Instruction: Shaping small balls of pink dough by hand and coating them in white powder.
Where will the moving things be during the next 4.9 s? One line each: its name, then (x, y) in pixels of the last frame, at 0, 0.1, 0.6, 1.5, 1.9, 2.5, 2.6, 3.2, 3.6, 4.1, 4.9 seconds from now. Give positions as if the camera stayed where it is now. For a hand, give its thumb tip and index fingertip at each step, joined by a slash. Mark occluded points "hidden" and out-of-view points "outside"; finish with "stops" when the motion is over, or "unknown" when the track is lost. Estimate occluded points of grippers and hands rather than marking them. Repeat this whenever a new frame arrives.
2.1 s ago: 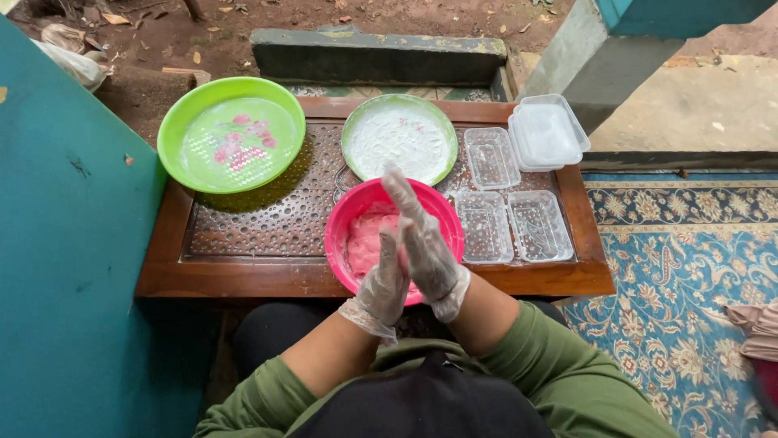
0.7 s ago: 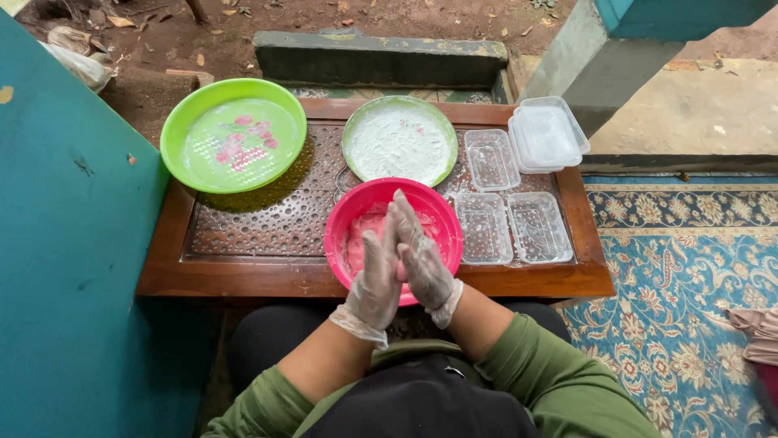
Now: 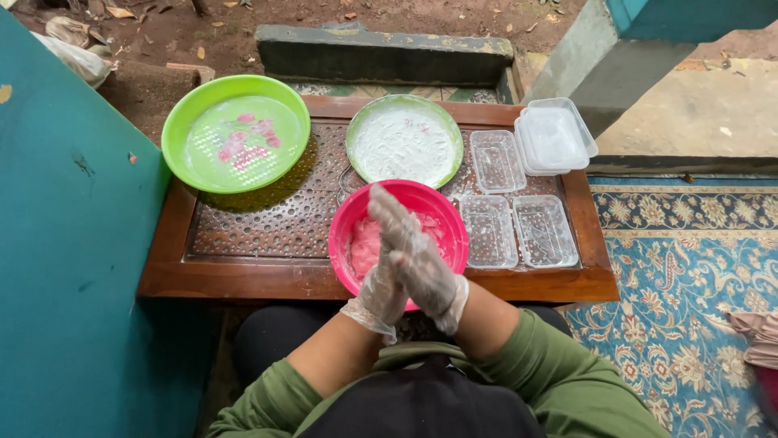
green plastic tray with flower print: (236, 134) (236, 134) (236, 134) (236, 134) (236, 134) (236, 134) (236, 134) (234, 130) (256, 151) (276, 164) (275, 174)
small dough ball: hidden hidden hidden (401, 254) (412, 233) (424, 210) (437, 181) (405, 132) stops
left hand: (370, 227)/(404, 200) (359, 223)/(398, 196) (377, 228)/(413, 206) (355, 212)/(391, 190) (324, 218)/(349, 188) (321, 200)/(339, 179) (325, 196)/(329, 181) (304, 186)/(286, 171) (319, 199)/(309, 188) (334, 250)/(339, 235) (361, 251)/(341, 220)
right hand: (393, 261)/(369, 203) (372, 299)/(350, 236) (364, 296)/(346, 238) (398, 239)/(379, 192) (389, 256)/(378, 234) (433, 200)/(429, 176) (442, 172)/(439, 158) (432, 133)/(428, 128) (431, 166)/(427, 166) (430, 147)/(425, 145) (403, 152)/(403, 133)

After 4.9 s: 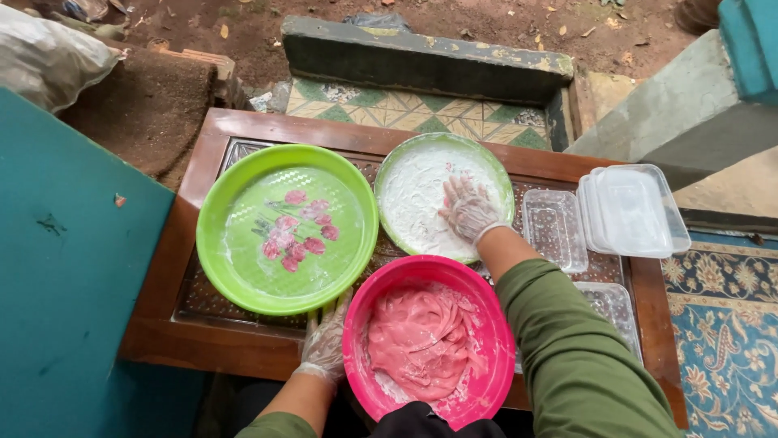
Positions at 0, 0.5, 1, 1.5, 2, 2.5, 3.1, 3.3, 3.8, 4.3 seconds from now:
left hand: (379, 339)/(358, 292) (377, 337)/(359, 292) (378, 338)/(364, 294) (371, 330)/(361, 290) (368, 333)/(361, 294) (371, 339)/(364, 297) (368, 334)/(360, 295) (369, 333)/(360, 294) (368, 331)/(359, 293) (337, 333)/(337, 311)
right hand: (440, 213)/(442, 186) (456, 220)/(452, 196) (455, 234)/(458, 205) (450, 247)/(444, 218) (444, 246)/(433, 234) (477, 228)/(482, 219) (439, 226)/(442, 220) (379, 227)/(381, 217) (368, 234)/(365, 228) (442, 343)/(435, 322)

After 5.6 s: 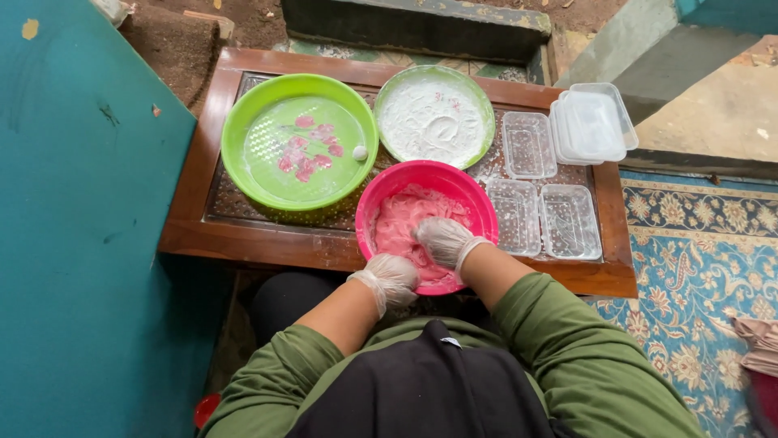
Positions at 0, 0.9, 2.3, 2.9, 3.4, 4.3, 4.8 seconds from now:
piece of pink dough: hidden (457, 215) (514, 201) (444, 236) (438, 238) (404, 238) (407, 238)
left hand: (424, 299)/(409, 289) (445, 249)/(434, 214) (399, 237)/(404, 207) (438, 229)/(440, 213) (450, 241)/(455, 231) (396, 232)/(397, 223) (396, 226)/(401, 221)
right hand: (428, 241)/(423, 239) (457, 226)/(451, 201) (509, 217)/(512, 177) (442, 243)/(438, 221) (437, 250)/(437, 238) (431, 237)/(433, 235) (504, 176)/(496, 168)

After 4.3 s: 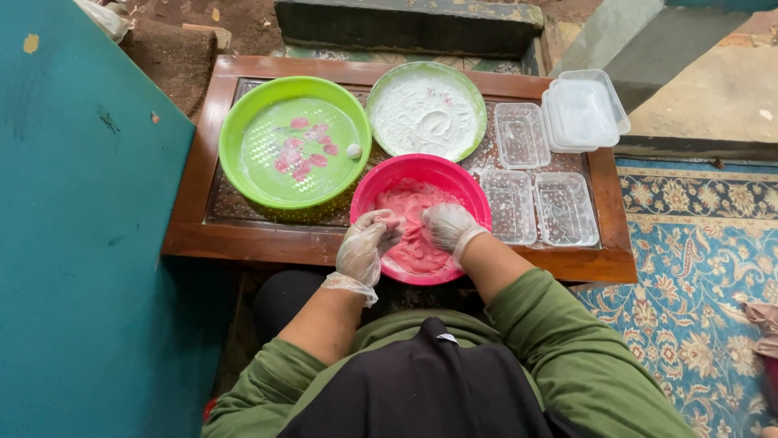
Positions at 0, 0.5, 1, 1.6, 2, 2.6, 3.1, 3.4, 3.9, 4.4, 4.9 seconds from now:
piece of pink dough: (396, 227) (398, 227) (415, 230) (425, 230) (420, 228) (429, 234) (424, 234) (435, 223) (424, 249) (424, 241) (424, 238)
left hand: (387, 222)/(388, 213) (387, 215)/(392, 211) (406, 214)/(419, 211) (417, 220)/(418, 204) (423, 234)/(428, 224) (430, 249)/(426, 227) (424, 240)/(429, 243) (411, 231)/(414, 236) (423, 233)/(427, 230) (424, 244)/(428, 249) (424, 226)/(431, 224)
right hand: (425, 227)/(428, 225) (482, 155)/(474, 147) (417, 236)/(407, 210) (430, 238)/(424, 227) (427, 238)/(421, 228) (421, 235)/(420, 243) (413, 239)/(415, 237) (457, 220)/(453, 216) (409, 258)/(409, 208) (423, 242)/(430, 241) (426, 244)/(414, 219)

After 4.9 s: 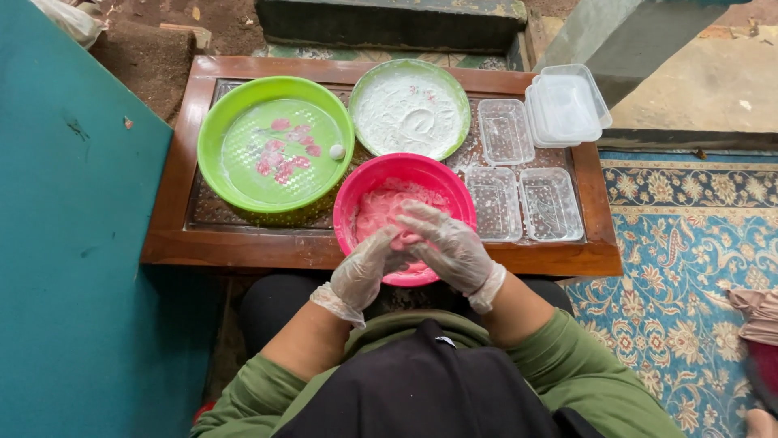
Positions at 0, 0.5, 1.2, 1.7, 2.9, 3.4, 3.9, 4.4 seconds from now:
piece of pink dough: (407, 238) (401, 244) (409, 230) (409, 253) (408, 255) (416, 240) (407, 253) (408, 250)
left hand: (406, 226)/(414, 224) (410, 245)/(412, 240) (379, 227)/(397, 234) (407, 234)/(408, 238) (405, 235)/(407, 240) (379, 238)/(381, 245) (391, 238)/(396, 237) (397, 248)/(399, 251)
right hand: (410, 245)/(397, 220) (395, 259)/(404, 249) (433, 230)/(427, 220) (400, 266)/(394, 225) (401, 265)/(392, 229) (435, 240)/(432, 235) (397, 269)/(388, 225) (411, 255)/(411, 251)

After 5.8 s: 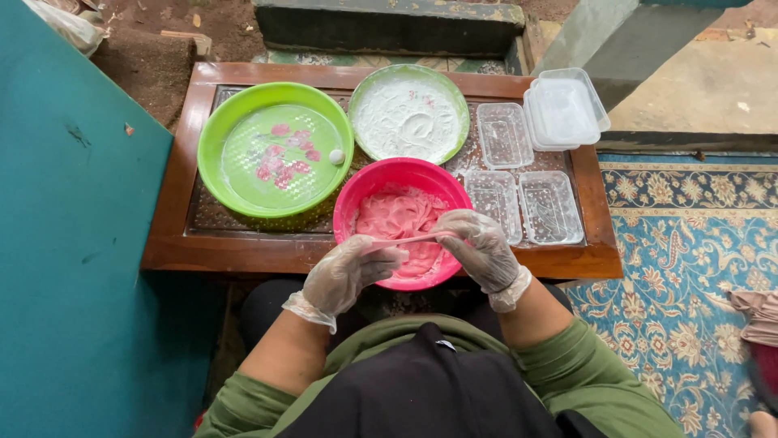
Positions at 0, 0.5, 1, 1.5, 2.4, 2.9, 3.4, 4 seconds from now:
piece of pink dough: (412, 240) (408, 250) (432, 216) (419, 226) (389, 253) (402, 253) (417, 253) (421, 243)
left hand: (369, 237)/(390, 241) (390, 233)/(402, 237) (343, 222)/(391, 213) (376, 257)/(396, 205) (385, 209)/(399, 202) (383, 222)/(401, 207) (420, 240)/(430, 212) (360, 210)/(398, 173)
right hand: (434, 238)/(431, 233) (396, 268)/(389, 220) (441, 213)/(438, 212) (426, 227)/(419, 215) (387, 271)/(380, 230) (379, 266)/(367, 204) (404, 231)/(389, 179) (430, 227)/(419, 174)

